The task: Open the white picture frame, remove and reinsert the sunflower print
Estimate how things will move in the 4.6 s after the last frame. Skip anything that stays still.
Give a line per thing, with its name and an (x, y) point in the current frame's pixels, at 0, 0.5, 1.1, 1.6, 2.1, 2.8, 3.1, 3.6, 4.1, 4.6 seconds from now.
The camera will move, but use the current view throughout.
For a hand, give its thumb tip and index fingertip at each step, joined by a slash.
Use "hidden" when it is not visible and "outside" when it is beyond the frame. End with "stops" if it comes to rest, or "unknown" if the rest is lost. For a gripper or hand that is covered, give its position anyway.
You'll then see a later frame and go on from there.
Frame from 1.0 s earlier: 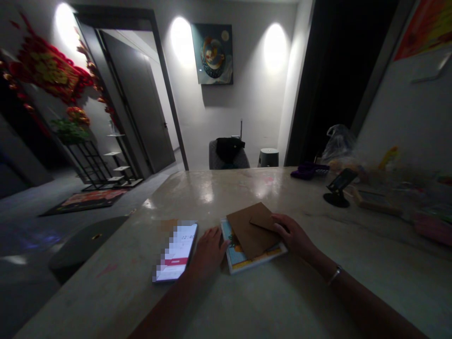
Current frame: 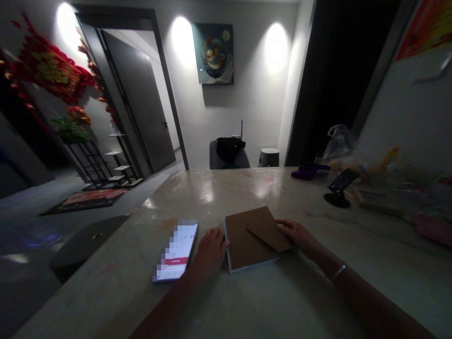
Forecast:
left hand: (227, 241)/(227, 233) (227, 240)/(226, 230) (228, 240)/(231, 231) (230, 240)/(230, 228) (230, 241)/(229, 228) (231, 241)/(230, 229) (233, 243)/(229, 229) (231, 242)/(229, 228) (236, 248)/(229, 230) (239, 267)/(227, 226)

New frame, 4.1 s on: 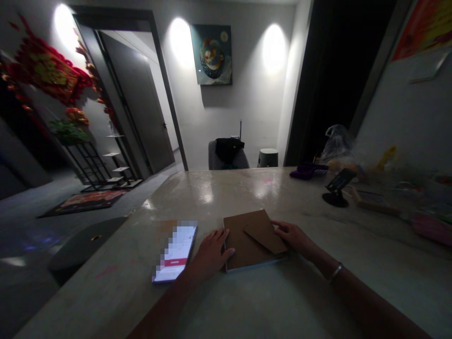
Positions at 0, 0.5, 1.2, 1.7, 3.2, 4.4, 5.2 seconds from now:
left hand: (234, 249)/(228, 231) (237, 267)/(226, 227) (238, 266)/(227, 232) (240, 266)/(228, 232) (240, 266)/(229, 232) (242, 266)/(230, 233) (237, 269)/(224, 231)
right hand: (274, 230)/(268, 221) (273, 230)/(268, 222) (276, 242)/(267, 223) (275, 244)/(267, 224) (268, 240)/(265, 222) (264, 239)/(263, 216) (283, 264)/(270, 224)

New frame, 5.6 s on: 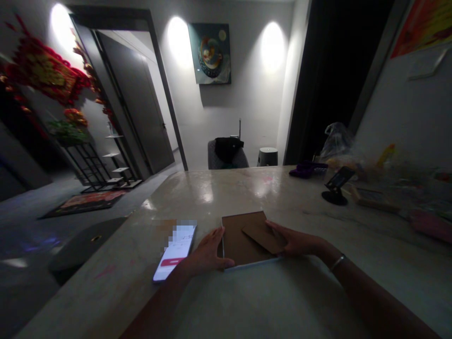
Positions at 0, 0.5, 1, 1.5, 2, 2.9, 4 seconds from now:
brown backing board with stand: (251, 238) (251, 238) (253, 239) (253, 239) (253, 239) (254, 224) hidden
white picture frame with sunflower print: (251, 239) (251, 239) (254, 240) (254, 240) (253, 239) (254, 226) (255, 238)
left hand: (233, 265)/(222, 229) (232, 259)/(223, 229) (233, 251)/(226, 229) (217, 226)/(212, 206) (220, 238)/(225, 215) (220, 228)/(221, 223) (234, 241)/(229, 225)
right hand: (278, 259)/(268, 222) (278, 256)/(268, 221) (278, 246)/(269, 222) (284, 220)/(283, 199) (277, 230)/(271, 210) (270, 233)/(264, 219) (263, 244)/(252, 236)

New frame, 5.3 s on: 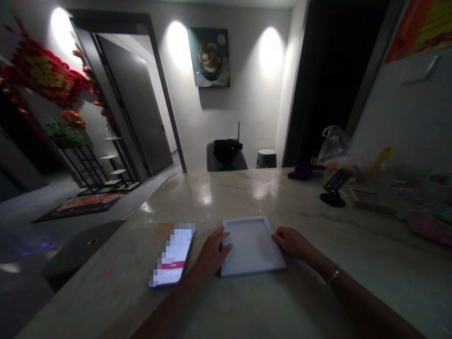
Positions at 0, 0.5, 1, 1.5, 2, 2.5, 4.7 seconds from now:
left hand: (230, 245)/(230, 234) (225, 232)/(228, 232) (213, 222)/(224, 242) (216, 224)/(226, 247) (216, 225)/(226, 248) (216, 225)/(228, 245) (249, 258)/(250, 236)
right hand: (273, 235)/(277, 242) (272, 229)/(279, 241) (283, 215)/(277, 237) (278, 219)/(273, 242) (277, 221)/(272, 244) (271, 224)/(271, 244) unknown

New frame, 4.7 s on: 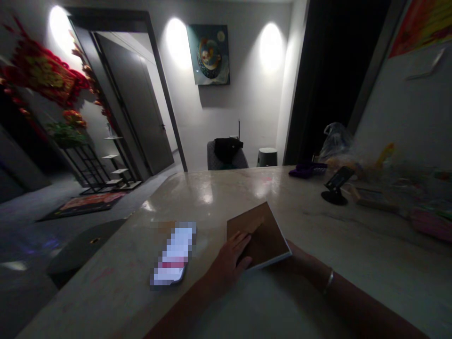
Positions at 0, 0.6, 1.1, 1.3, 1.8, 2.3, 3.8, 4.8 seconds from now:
brown backing board with stand: (256, 237) (249, 237) (250, 240) (250, 242) (250, 242) (246, 243) (243, 250) (247, 243)
white picture frame with sunflower print: (257, 237) (249, 238) (250, 241) (250, 243) (250, 243) (246, 244) (243, 252) (247, 245)
left hand: (250, 259)/(251, 236) (241, 257)/(244, 240) (226, 240)/(228, 230) (226, 241)/(227, 230) (225, 239)/(224, 227) (223, 230)/(224, 224) (217, 222)/(218, 218) (224, 228)/(225, 223)

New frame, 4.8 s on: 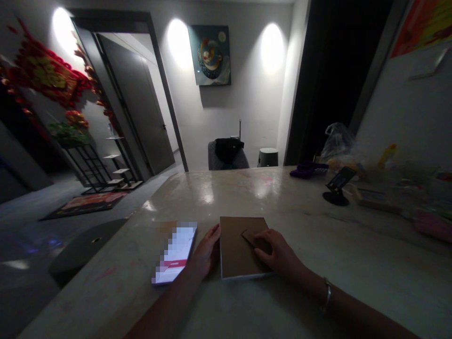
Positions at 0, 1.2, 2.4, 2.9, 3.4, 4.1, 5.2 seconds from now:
brown backing board with stand: (247, 245) (252, 237) (245, 253) (246, 252) (246, 251) (250, 241) (283, 212)
white picture frame with sunflower print: (247, 247) (252, 240) (245, 256) (245, 256) (244, 256) (242, 257) (241, 249)
left hand: (224, 230)/(226, 224) (234, 254)/(240, 236) (216, 227)/(218, 221) (216, 226)/(218, 221) (215, 225)/(218, 221) (217, 228)/(216, 222) (217, 238)/(213, 222)
right hand: (258, 250)/(256, 239) (262, 242)/(262, 233) (258, 255)/(254, 242) (259, 254)/(257, 242) (259, 251)/(260, 242) (259, 245)/(261, 239) (302, 216)/(302, 211)

